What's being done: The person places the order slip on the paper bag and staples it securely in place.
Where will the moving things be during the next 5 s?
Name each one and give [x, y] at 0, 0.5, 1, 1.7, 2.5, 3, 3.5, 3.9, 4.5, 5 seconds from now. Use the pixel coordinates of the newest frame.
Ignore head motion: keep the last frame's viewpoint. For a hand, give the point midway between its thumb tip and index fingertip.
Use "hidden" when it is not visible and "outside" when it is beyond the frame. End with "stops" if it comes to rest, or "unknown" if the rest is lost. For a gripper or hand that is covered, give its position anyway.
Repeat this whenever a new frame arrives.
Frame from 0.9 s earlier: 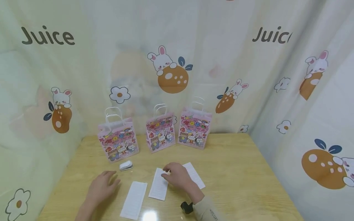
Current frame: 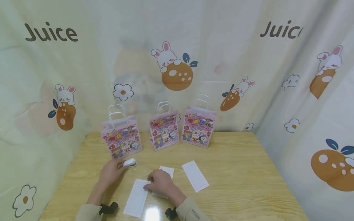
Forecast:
small white stapler: [129, 163] [118, 167] [114, 170] stops
white paper order slip: [137, 198] [137, 198] [140, 198] [141, 197] [141, 182] [140, 157] [134, 144] stops
pink cartoon paper bag: [122, 139] [122, 139] [122, 139] [122, 139] [123, 140] [124, 141] [128, 144] [132, 146] stops
left hand: [134, 161] [124, 167] [120, 166] [108, 128] [118, 125] [122, 128] [126, 130] [129, 132] [130, 133] [133, 132]
right hand: [153, 181] [154, 182] [155, 181] [155, 181] [153, 166] [150, 146] [144, 134] [143, 130] stops

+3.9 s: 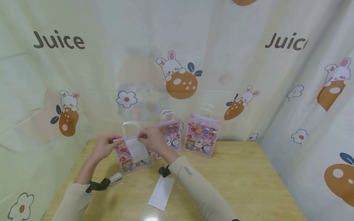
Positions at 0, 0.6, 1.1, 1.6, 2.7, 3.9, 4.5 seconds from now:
small white stapler: [115, 179] [115, 179] [115, 179] [115, 179] [115, 179] [110, 182] [110, 173]
left hand: [132, 139] [132, 141] [136, 140] [135, 140] [120, 149] [120, 178] [120, 167]

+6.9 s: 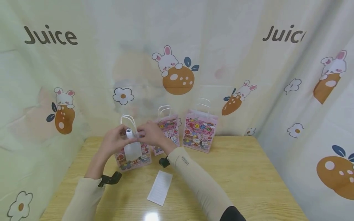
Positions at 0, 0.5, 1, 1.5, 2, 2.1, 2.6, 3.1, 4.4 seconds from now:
small white stapler: [129, 134] [129, 135] [129, 136] [129, 136] [120, 133] [114, 134] [104, 156] [109, 168] [115, 176]
white paper order slip: [133, 150] [131, 151] [132, 151] [131, 152] [131, 147] [131, 145] [129, 139] stops
pink cartoon paper bag: [133, 152] [132, 154] [132, 154] [133, 154] [131, 152] [132, 151] [129, 145] stops
left hand: [140, 136] [141, 136] [140, 136] [140, 136] [130, 133] [125, 134] [114, 155] [118, 162] [126, 173]
right hand: [143, 136] [139, 141] [137, 141] [138, 140] [140, 136] [141, 135] [138, 130] [139, 122] [174, 150]

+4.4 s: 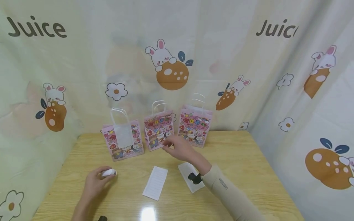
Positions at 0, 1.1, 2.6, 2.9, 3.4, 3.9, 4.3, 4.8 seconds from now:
white paper order slip: [155, 183] [155, 183] [155, 183] [155, 183] [155, 182] [161, 182] [168, 167] [173, 143]
left hand: [121, 170] [123, 174] [134, 168] [139, 167] [146, 157] [155, 135] [159, 129] [157, 128]
right hand: [169, 146] [182, 154] [170, 158] [171, 165] [171, 168] [172, 164] [178, 151] [182, 134]

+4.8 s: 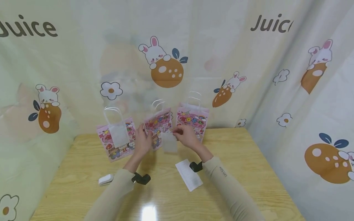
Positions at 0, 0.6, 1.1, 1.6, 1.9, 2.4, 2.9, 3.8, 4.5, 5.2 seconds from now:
small white stapler: [106, 180] [106, 180] [106, 180] [106, 180] [106, 180] [106, 180] [106, 180] [106, 180] [106, 177] [117, 160]
white paper order slip: [169, 142] [165, 137] [163, 140] [162, 137] [161, 137] [161, 138] [160, 138] stops
pink cartoon paper bag: [159, 130] [160, 140] [160, 143] [161, 143] [161, 144] [161, 144] [161, 144] stops
left hand: [154, 127] [153, 135] [154, 137] [155, 137] [158, 130] [161, 128] [157, 128] [112, 169] [117, 175] [126, 157]
right hand: [179, 133] [175, 126] [173, 127] [173, 126] [173, 126] [173, 127] [173, 128] [172, 127] stops

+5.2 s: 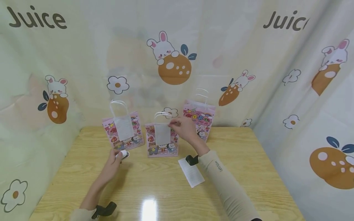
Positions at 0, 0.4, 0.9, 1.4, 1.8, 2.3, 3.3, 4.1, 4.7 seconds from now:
small white stapler: [122, 155] [138, 145] [153, 132] [160, 124] [160, 122] [160, 122] [159, 124] stops
left hand: [130, 151] [147, 143] [161, 131] [170, 123] [169, 122] [168, 121] [168, 123] [167, 125] [167, 126]
right hand: [175, 124] [175, 124] [175, 124] [174, 124] [174, 124] [174, 124] [172, 124] [166, 129] [166, 129]

